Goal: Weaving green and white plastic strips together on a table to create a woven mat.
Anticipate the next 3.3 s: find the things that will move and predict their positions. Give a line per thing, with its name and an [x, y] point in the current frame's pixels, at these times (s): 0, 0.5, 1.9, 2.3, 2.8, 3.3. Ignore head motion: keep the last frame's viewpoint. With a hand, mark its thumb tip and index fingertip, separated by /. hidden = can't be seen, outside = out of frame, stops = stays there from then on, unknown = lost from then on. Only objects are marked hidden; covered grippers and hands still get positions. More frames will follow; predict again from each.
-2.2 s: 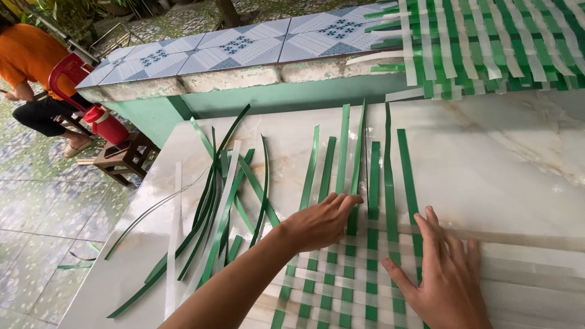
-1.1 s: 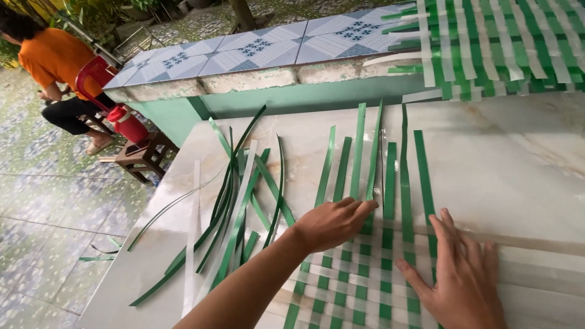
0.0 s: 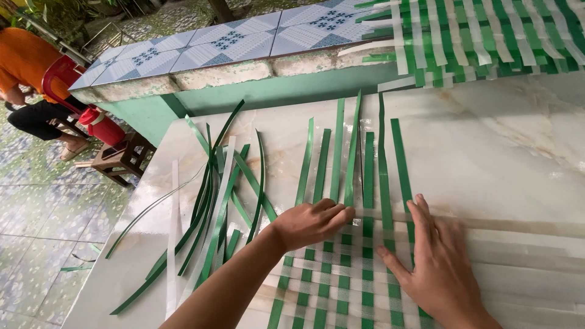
translucent white plastic strip: [441, 222] [444, 220] [463, 222] [460, 222] [451, 220] [457, 222]
left hand: [335, 217]/[350, 211] [319, 205]/[328, 181] [305, 230]/[315, 199] [319, 213]/[301, 196] [324, 210]/[298, 195] [329, 209]/[299, 198]
right hand: [380, 253]/[411, 202] [381, 254]/[408, 203] [384, 251]/[416, 204] [386, 247]/[419, 205] [385, 244]/[417, 203] [387, 244]/[423, 202]

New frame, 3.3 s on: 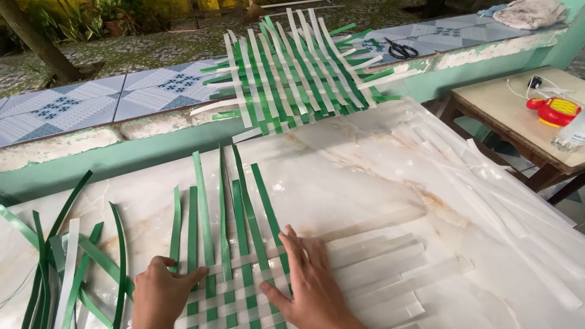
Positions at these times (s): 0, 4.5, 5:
translucent white plastic strip: [315, 239] [294, 242] [293, 245]
right hand: [261, 284]/[281, 233] [268, 292]/[278, 238] [273, 289]/[278, 237]

